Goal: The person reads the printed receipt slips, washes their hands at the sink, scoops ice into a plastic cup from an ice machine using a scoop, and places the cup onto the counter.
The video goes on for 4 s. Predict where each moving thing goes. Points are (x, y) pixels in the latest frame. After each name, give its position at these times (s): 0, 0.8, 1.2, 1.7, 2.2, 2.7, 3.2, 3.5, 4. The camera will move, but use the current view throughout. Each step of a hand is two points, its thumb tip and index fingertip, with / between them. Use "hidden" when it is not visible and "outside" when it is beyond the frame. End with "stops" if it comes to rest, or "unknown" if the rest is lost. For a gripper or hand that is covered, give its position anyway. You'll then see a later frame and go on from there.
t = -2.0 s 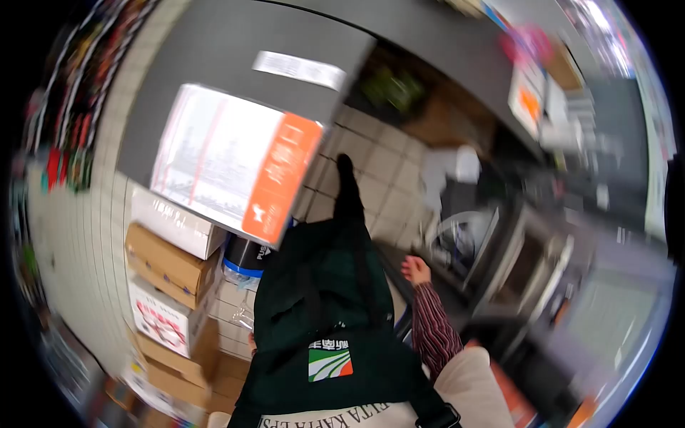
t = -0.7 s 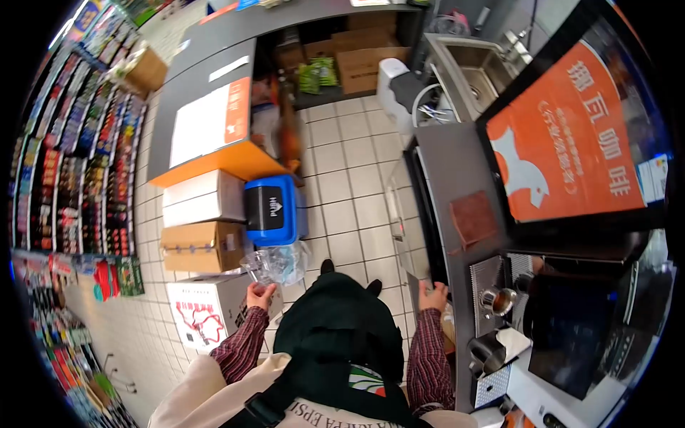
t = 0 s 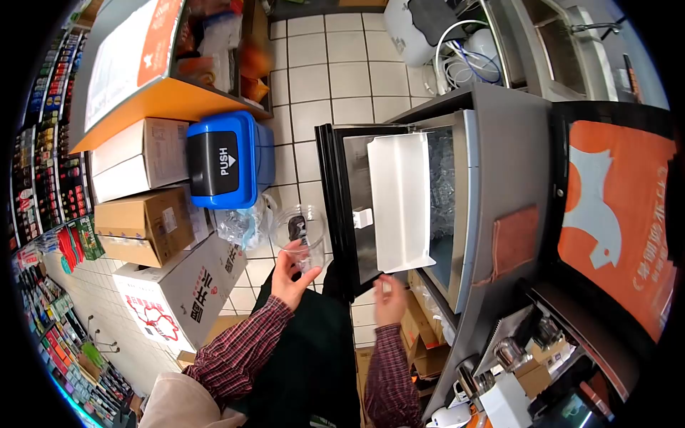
clear plastic cup: (299, 235) (343, 216) (370, 212) (375, 213) (379, 210) (380, 209) stops
metal ice scoop: hidden (465, 133) (460, 169) (473, 182) (464, 164) (461, 167) (480, 175) (474, 167) (456, 179)
left hand: (318, 271)/(299, 244) (360, 221)/(336, 184) (375, 213)/(362, 179) stops
right hand: (376, 281)/(383, 277) (471, 130)/(473, 136) (464, 191)/(465, 192) (452, 198)/(451, 201) (448, 184)/(446, 190) (452, 182)/(449, 193) (457, 185)/(450, 192) (454, 178)/(445, 189) (445, 197)/(443, 206)

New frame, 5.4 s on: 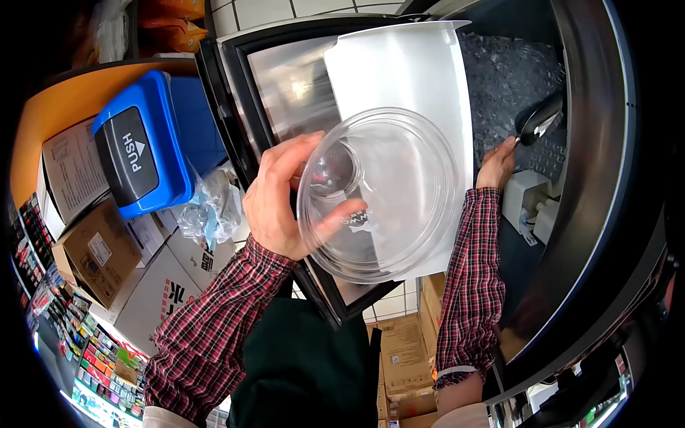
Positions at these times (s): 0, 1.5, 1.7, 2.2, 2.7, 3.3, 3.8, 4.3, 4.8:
clear plastic cup: (371, 192) (376, 177) (375, 176) (375, 182) (381, 187) (376, 188) (361, 202) (368, 183) (374, 198)
metal ice scoop: (538, 120) (484, 111) (533, 111) (522, 91) (497, 99) (488, 110) (491, 88) (485, 157) (421, 284)
left hand: (358, 205)/(311, 141) (354, 198)/(312, 135) (355, 198)/(310, 136) (353, 198)/(306, 137) (357, 201)/(312, 136) (359, 197)/(316, 136) (347, 194)/(308, 136) (338, 186)/(315, 131) (333, 188)/(325, 138)
right hand: (504, 139)/(485, 151) (489, 133)/(475, 158) (519, 134)/(498, 151) (511, 107)/(494, 129) (497, 120)/(481, 145) (494, 130)/(494, 142) (492, 116)/(481, 118) (483, 216)/(464, 222) (451, 349)/(450, 346)

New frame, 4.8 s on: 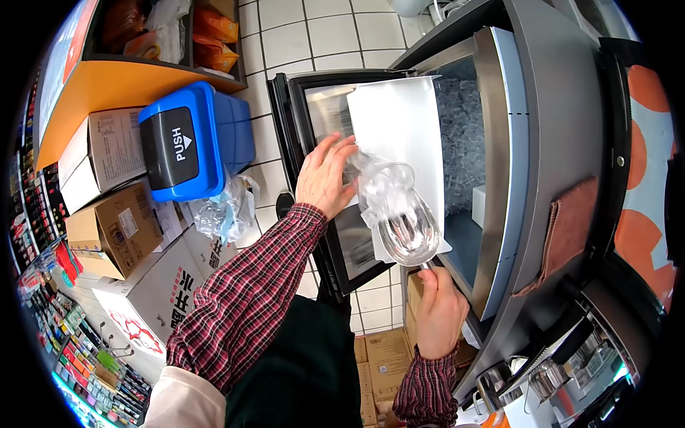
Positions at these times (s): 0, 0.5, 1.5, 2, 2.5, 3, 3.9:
clear plastic cup: (378, 184) (372, 180) (369, 181) (376, 178) (372, 186) (370, 186) (362, 182)
metal ice scoop: (408, 231) (460, 189) (468, 128) (429, 224) (407, 255) (415, 263) (453, 159)
left hand: (352, 179)/(353, 146) (355, 190)/(351, 148) (354, 186)/(349, 149) (347, 183)/(351, 145) (361, 190)/(356, 148) (365, 191)/(356, 148) (368, 188)/(358, 152)
right hand: (432, 274)/(431, 278) (458, 220)/(450, 224) (464, 161)/(453, 162) (445, 274)/(433, 275) (436, 308)/(437, 303) (434, 317)/(436, 311) (467, 199)/(462, 191)

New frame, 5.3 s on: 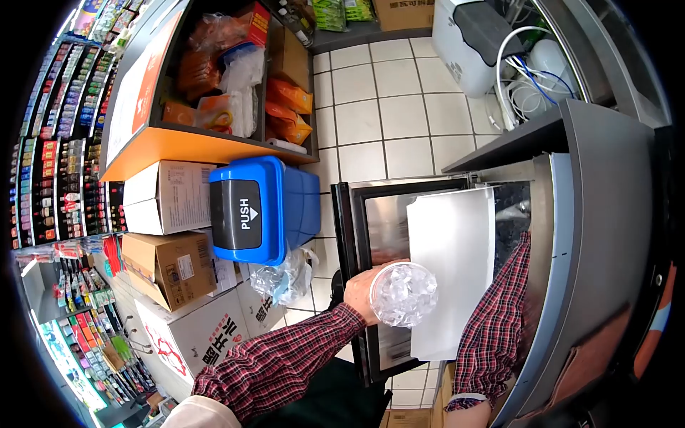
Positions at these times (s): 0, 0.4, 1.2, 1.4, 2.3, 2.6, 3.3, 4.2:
clear plastic cup: (402, 293) (397, 296) (173, 324) (154, 313) (124, 70) outside outside outside
ice machine door with white inner flap: (412, 273) (412, 273) (434, 279) (456, 284) hidden hidden (478, 347) (478, 347)
left hand: (406, 301)/(404, 265) (398, 291)/(404, 267) (205, 345)/(200, 314) (190, 337)/(184, 300) (158, 66)/(156, 59) outside outside (232, 86)/(252, 110)
right hand: (535, 199)/(545, 199) (476, 283)/(495, 271) (379, 347)/(383, 342) (404, 358)/(411, 353) (433, 103)/(451, 91) (414, 10)/(418, 5) outside outside

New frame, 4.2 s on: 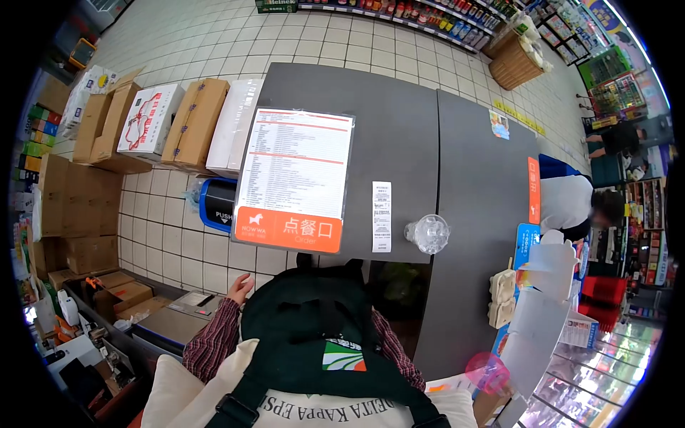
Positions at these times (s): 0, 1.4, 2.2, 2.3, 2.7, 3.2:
orange order sign: (289, 229) (286, 230) (294, 188) (295, 182) stops
left hand: (252, 280)/(250, 275) (257, 260)/(254, 258) unknown
right hand: (363, 296)/(364, 298) (327, 253)/(332, 242) (304, 220)/(316, 195) (306, 215)/(318, 189) stops

